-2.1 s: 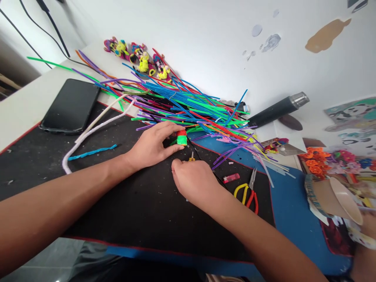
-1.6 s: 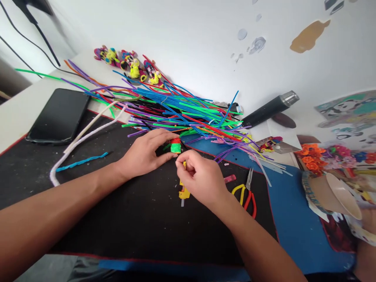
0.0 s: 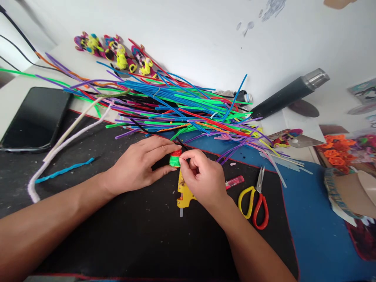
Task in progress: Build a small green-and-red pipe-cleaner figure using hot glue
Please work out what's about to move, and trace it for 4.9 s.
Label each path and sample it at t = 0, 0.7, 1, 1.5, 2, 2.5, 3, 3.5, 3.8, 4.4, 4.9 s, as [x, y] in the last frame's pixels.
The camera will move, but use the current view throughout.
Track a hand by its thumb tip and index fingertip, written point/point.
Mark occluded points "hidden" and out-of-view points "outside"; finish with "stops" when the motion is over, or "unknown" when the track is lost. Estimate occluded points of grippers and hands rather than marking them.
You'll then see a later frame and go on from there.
right hand: [183, 159]/[180, 161] [184, 159]/[179, 160] [186, 158]/[181, 160] [184, 163]/[175, 160] [182, 164]/[173, 158] [185, 164]/[176, 161] [187, 163]/[177, 158] [187, 162]/[177, 159] [186, 163]/[177, 159] [182, 165]/[173, 158] [185, 164]/[177, 159]

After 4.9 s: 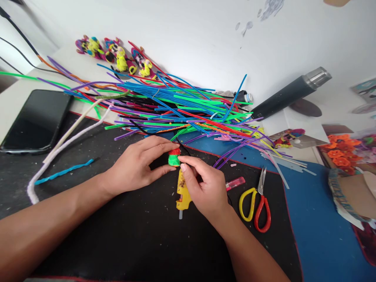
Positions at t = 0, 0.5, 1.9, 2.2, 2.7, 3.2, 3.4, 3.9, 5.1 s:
green-and-red pipe-cleaner figure: [174, 157] [174, 158] [174, 158] [174, 158] [174, 158] [174, 158] [174, 159] [211, 154] [220, 149]
left hand: [175, 166]/[181, 148] [175, 166]/[181, 149] [175, 166]/[180, 148] [175, 167]/[179, 148] [175, 167]/[181, 149] [176, 168]/[181, 149] [176, 170]/[181, 149] [212, 168]/[214, 140] [229, 152]/[218, 136]
right hand: [184, 165]/[176, 160] [181, 167]/[172, 161] [185, 167]/[175, 160] [182, 168]/[172, 158] [180, 169]/[172, 159] [188, 162]/[182, 164] [189, 162]/[183, 157] [225, 162]/[206, 162] [231, 160]/[212, 159]

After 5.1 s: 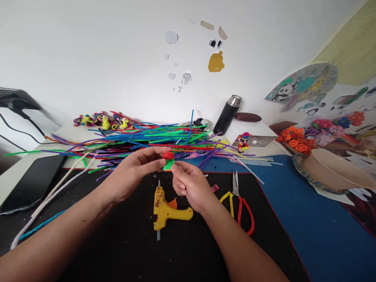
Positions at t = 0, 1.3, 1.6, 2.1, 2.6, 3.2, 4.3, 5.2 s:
green-and-red pipe-cleaner figure: [168, 161] [164, 164] [164, 164] [162, 163] [161, 163] [158, 163] [151, 156] [154, 147]
left hand: [170, 160]/[170, 153] [172, 164]/[167, 156] [171, 163]/[168, 155] [166, 157]/[168, 152] [165, 156]/[168, 153] [160, 152]/[165, 148] [154, 153]/[155, 148] [157, 149]/[155, 148]
right hand: [170, 164]/[169, 170] [166, 167]/[165, 172] [166, 167]/[165, 172] [169, 164]/[177, 178] [169, 164]/[176, 178] [168, 165]/[177, 179] [184, 160]/[187, 167] [214, 163]/[213, 166]

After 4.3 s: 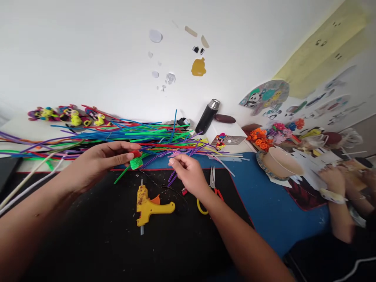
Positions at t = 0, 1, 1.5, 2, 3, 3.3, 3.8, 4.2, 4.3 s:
green-and-red pipe-cleaner figure: [136, 160] [139, 152] [135, 152] [125, 180] [125, 183] [130, 184] stops
left hand: [137, 155]/[137, 149] [141, 152]/[137, 149] [139, 150]/[137, 149] [138, 175]/[140, 175] [133, 179]/[135, 180] [136, 170]/[137, 170] [148, 172]/[148, 174] stops
right hand: [167, 160]/[170, 166] [195, 161]/[194, 163] [196, 162]/[194, 164] [162, 176]/[165, 178] [149, 170]/[155, 175] [147, 170]/[154, 176] [149, 170]/[153, 175] stops

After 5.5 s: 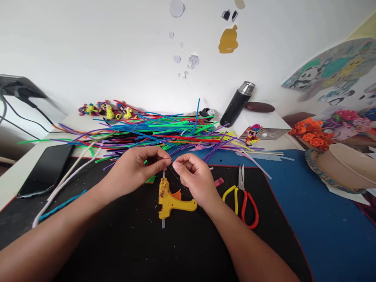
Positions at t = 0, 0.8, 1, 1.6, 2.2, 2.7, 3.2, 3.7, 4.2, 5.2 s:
left hand: [174, 161]/[168, 166] [168, 150]/[165, 153] [166, 148]/[165, 152] [177, 162]/[168, 165] [176, 167]/[169, 171] [177, 166]/[169, 171] [173, 166]/[171, 168] [173, 166]/[171, 168] [171, 167]/[170, 169] [180, 168]/[173, 171]
right hand: [171, 162]/[176, 167] [176, 163]/[167, 155] [178, 162]/[171, 153] [176, 160]/[176, 164] [174, 166]/[174, 168] stops

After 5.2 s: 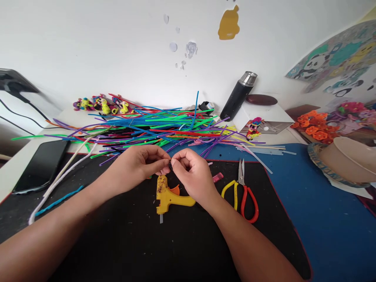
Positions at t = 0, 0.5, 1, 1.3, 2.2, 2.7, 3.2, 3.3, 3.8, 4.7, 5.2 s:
left hand: [176, 162]/[170, 166] [177, 167]/[166, 171] [174, 170]/[165, 173] [174, 171]/[165, 174] [174, 164]/[168, 168] [173, 165]/[166, 165] [171, 162]/[164, 162] [171, 161]/[164, 162] [173, 163]/[166, 164] [169, 161]/[169, 162] [167, 161]/[169, 164]
right hand: [170, 162]/[173, 165] [170, 166]/[172, 169] [170, 168]/[170, 172] [171, 168]/[170, 173] [169, 162]/[174, 165] [168, 160]/[174, 165] [171, 157]/[176, 163] [168, 159]/[174, 163] stops

